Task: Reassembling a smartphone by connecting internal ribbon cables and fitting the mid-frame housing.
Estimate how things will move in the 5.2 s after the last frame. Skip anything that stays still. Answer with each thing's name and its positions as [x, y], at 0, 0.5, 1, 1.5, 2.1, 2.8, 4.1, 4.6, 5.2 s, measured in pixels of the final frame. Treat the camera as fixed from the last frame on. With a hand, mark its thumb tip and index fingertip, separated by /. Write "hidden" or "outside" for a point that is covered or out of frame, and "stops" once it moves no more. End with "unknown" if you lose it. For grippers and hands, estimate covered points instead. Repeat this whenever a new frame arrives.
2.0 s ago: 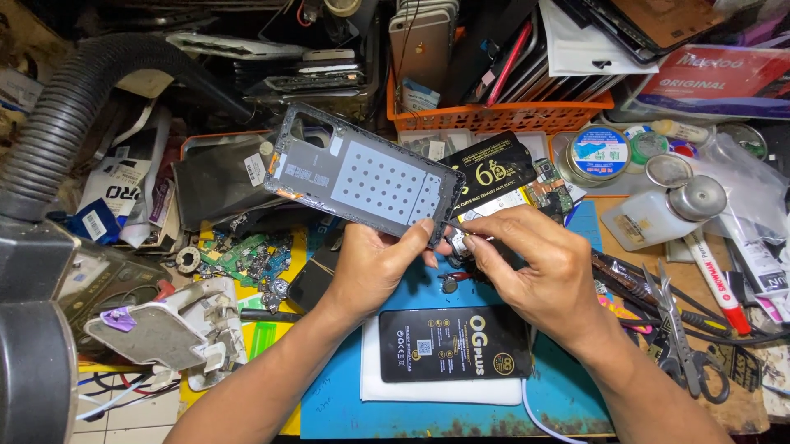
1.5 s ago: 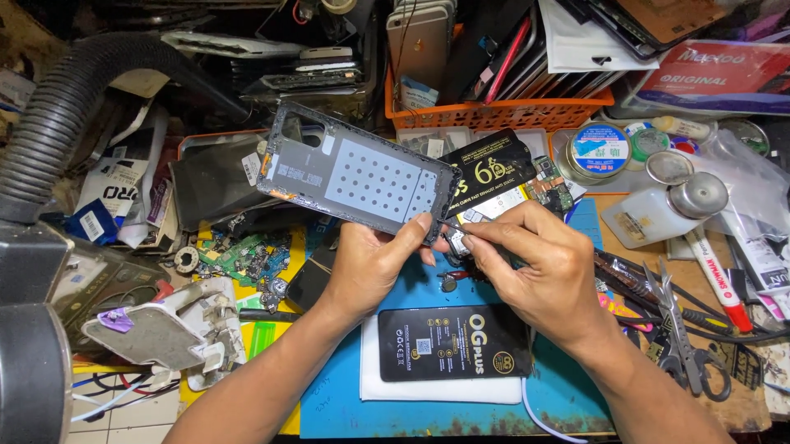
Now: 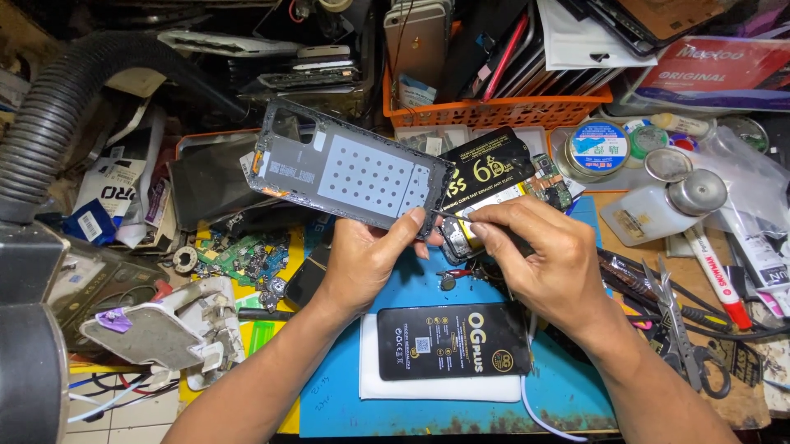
dark gray phone back housing: [351, 168] [346, 165] [342, 162] [344, 160] [347, 154] [352, 192] [357, 195] [362, 206] [357, 201]
thin metal scraping tool: [484, 227] [483, 227] [483, 226] [486, 228] [484, 226] [471, 252] [475, 257] [471, 250] [474, 240]
left hand: [419, 217]/[421, 218] [415, 214]/[417, 215] [414, 212]/[414, 214] [416, 214]/[416, 218] [417, 207]/[421, 214] [429, 223]/[429, 212] [435, 231]/[435, 206] [433, 240]/[435, 219] [432, 225]/[434, 204]
right hand: [476, 219]/[468, 222] [477, 222]/[468, 219] [477, 222]/[469, 219] [479, 226]/[475, 219] [486, 222]/[476, 215] [468, 243]/[455, 221] [469, 249]/[456, 219] [468, 242]/[457, 220] [466, 231]/[463, 220]

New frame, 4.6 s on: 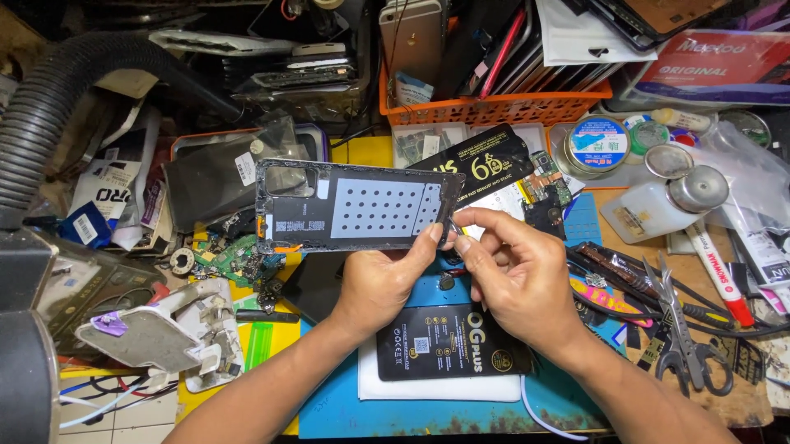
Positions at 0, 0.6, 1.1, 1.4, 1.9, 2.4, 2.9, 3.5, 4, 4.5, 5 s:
dark gray phone back housing: [358, 206] [352, 201] [357, 196] [356, 191] [363, 179] [363, 173] [365, 170] [351, 171] [352, 174] [347, 195] [344, 191]
thin metal scraping tool: [468, 249] [471, 240] [476, 241] [477, 233] [479, 236] [473, 232] [476, 229] [475, 235] [486, 242] [479, 240] [476, 232]
left hand: [430, 239]/[432, 218] [428, 224]/[431, 203] [431, 229]/[437, 220] [435, 237]/[441, 238] [437, 231]/[439, 234] [432, 229]/[436, 230] [432, 228]/[434, 226] [425, 221]/[425, 215] [429, 223]/[427, 217] [424, 229]/[423, 230] [426, 228]/[432, 233]
right hand: [465, 241]/[454, 220] [463, 230]/[459, 220] [465, 236]/[469, 226] [473, 224]/[462, 224] [469, 229]/[466, 226] [471, 228]/[460, 230] [470, 228]/[467, 228] [466, 229]/[462, 229] [467, 230]/[467, 226] [474, 226]/[462, 225] [472, 224]/[463, 226]

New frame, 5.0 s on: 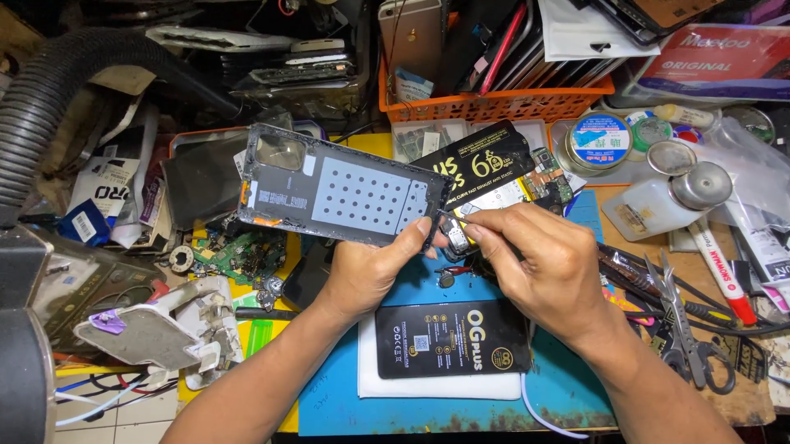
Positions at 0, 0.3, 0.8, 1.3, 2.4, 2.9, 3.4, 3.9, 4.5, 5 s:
dark gray phone back housing: [343, 187] [347, 179] [351, 178] [354, 175] [348, 165] [340, 165] [338, 166] [340, 176] [330, 219] [336, 236]
thin metal scraping tool: [476, 229] [484, 240] [490, 240] [490, 243] [491, 235] [485, 232] [485, 232] [502, 231] [457, 255] [467, 248]
left hand: [426, 225]/[432, 230] [427, 228]/[430, 231] [431, 229]/[432, 233] [430, 230]/[434, 233] [420, 225]/[422, 221] [417, 213]/[419, 218] [418, 208]/[420, 220] [409, 206]/[409, 213] [420, 234]/[426, 226] [425, 246]/[427, 224]
right hand: [473, 221]/[463, 223] [469, 231]/[467, 230] [468, 233]/[471, 223] [465, 242]/[467, 220] [468, 230]/[467, 216] [473, 233]/[474, 219] [475, 231]/[469, 219] [494, 224]/[478, 217] [454, 252]/[440, 221] [466, 238]/[453, 213]

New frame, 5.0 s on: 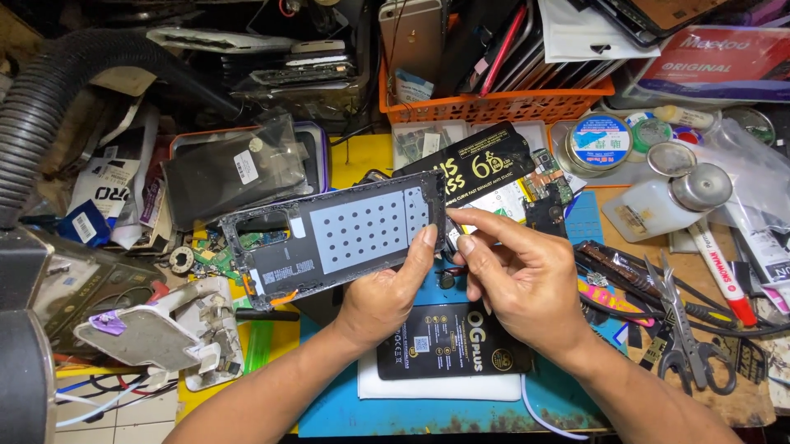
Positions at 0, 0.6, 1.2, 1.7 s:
dark gray phone back housing: [336, 237] [342, 217] [348, 225] [347, 212]
thin metal scraping tool: [467, 249] [547, 228] [475, 241] [480, 234]
left hand: [425, 247]/[427, 225] [426, 232]/[430, 255] [433, 238]/[442, 250] [433, 234]/[450, 250]
right hand: [465, 239]/[452, 214] [546, 206]/[552, 169] [469, 239]/[458, 208] [473, 229]/[463, 209]

